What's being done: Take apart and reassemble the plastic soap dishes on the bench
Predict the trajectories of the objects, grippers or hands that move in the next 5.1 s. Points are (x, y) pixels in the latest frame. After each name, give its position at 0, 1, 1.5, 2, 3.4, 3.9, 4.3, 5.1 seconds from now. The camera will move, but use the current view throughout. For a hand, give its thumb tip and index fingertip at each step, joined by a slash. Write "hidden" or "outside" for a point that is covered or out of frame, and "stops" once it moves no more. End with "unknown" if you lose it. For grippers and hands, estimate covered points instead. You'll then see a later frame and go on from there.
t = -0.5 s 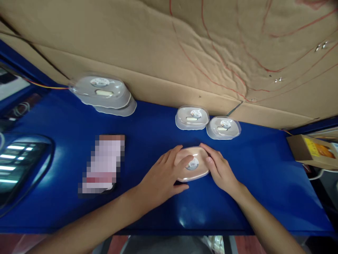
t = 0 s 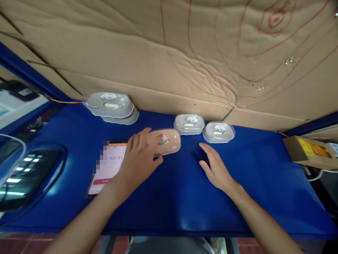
peach soap dish with clear lid: (163, 142) (156, 127) stops
clear soap dish lid with sticker: (190, 122) (193, 160) (195, 140) (190, 140) (190, 140) (190, 140) (190, 140) (192, 159)
grey slotted soap dish tray: (189, 126) (191, 179) (190, 188) (186, 180) (192, 161) (181, 177) (180, 174) (175, 174)
cream soap dish base: hidden hidden (191, 188) (187, 181) (186, 199) (182, 181) (180, 176) (175, 176)
left hand: (158, 152)/(162, 137) (193, 174)/(190, 155) (195, 151)/(196, 139) (174, 202)/(176, 168) (178, 213)/(177, 182) (178, 197)/(159, 163) (168, 175)/(165, 161) (161, 168)/(168, 163)
right hand: (200, 161)/(199, 144) (208, 164)/(206, 146) (201, 185)/(196, 179) (190, 200)/(184, 174) (193, 177)/(193, 153) (186, 197)/(183, 167) (190, 191)/(187, 159) (194, 172)/(195, 152)

